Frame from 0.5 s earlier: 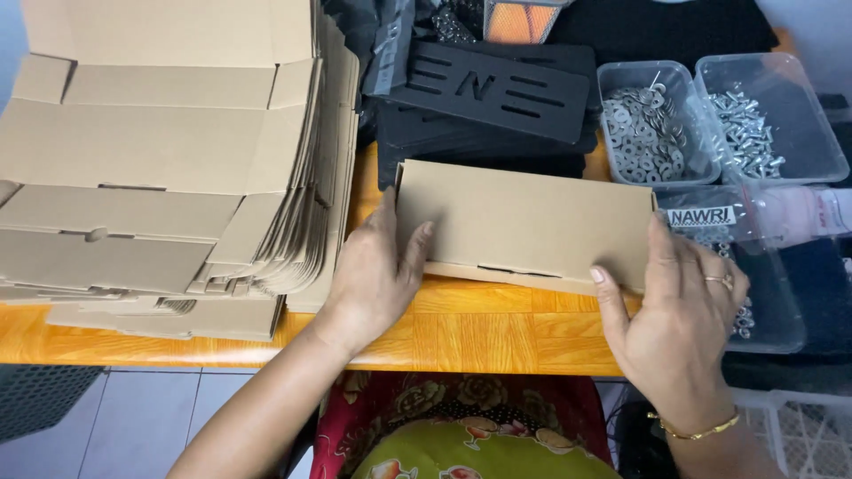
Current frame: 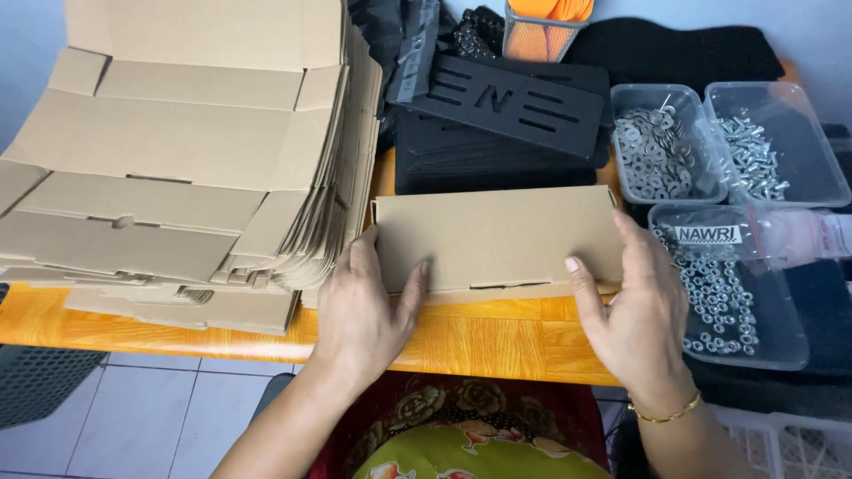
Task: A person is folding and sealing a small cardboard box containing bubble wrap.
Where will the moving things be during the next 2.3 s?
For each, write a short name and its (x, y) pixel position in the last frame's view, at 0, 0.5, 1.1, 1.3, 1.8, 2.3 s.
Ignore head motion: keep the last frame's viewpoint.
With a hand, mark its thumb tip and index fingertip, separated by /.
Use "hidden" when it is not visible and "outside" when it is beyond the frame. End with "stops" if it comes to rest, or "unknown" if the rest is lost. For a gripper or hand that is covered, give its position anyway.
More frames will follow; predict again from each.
left hand: (424, 265)/(371, 228) (425, 236)/(375, 197) (426, 218)/(372, 173) (427, 203)/(386, 167) (418, 207)/(364, 161) (438, 222)/(404, 175)
right hand: (574, 263)/(621, 214) (581, 258)/(638, 215) (567, 236)/(652, 171) (558, 235)/(641, 175) (570, 232)/(638, 179) (563, 232)/(606, 191)

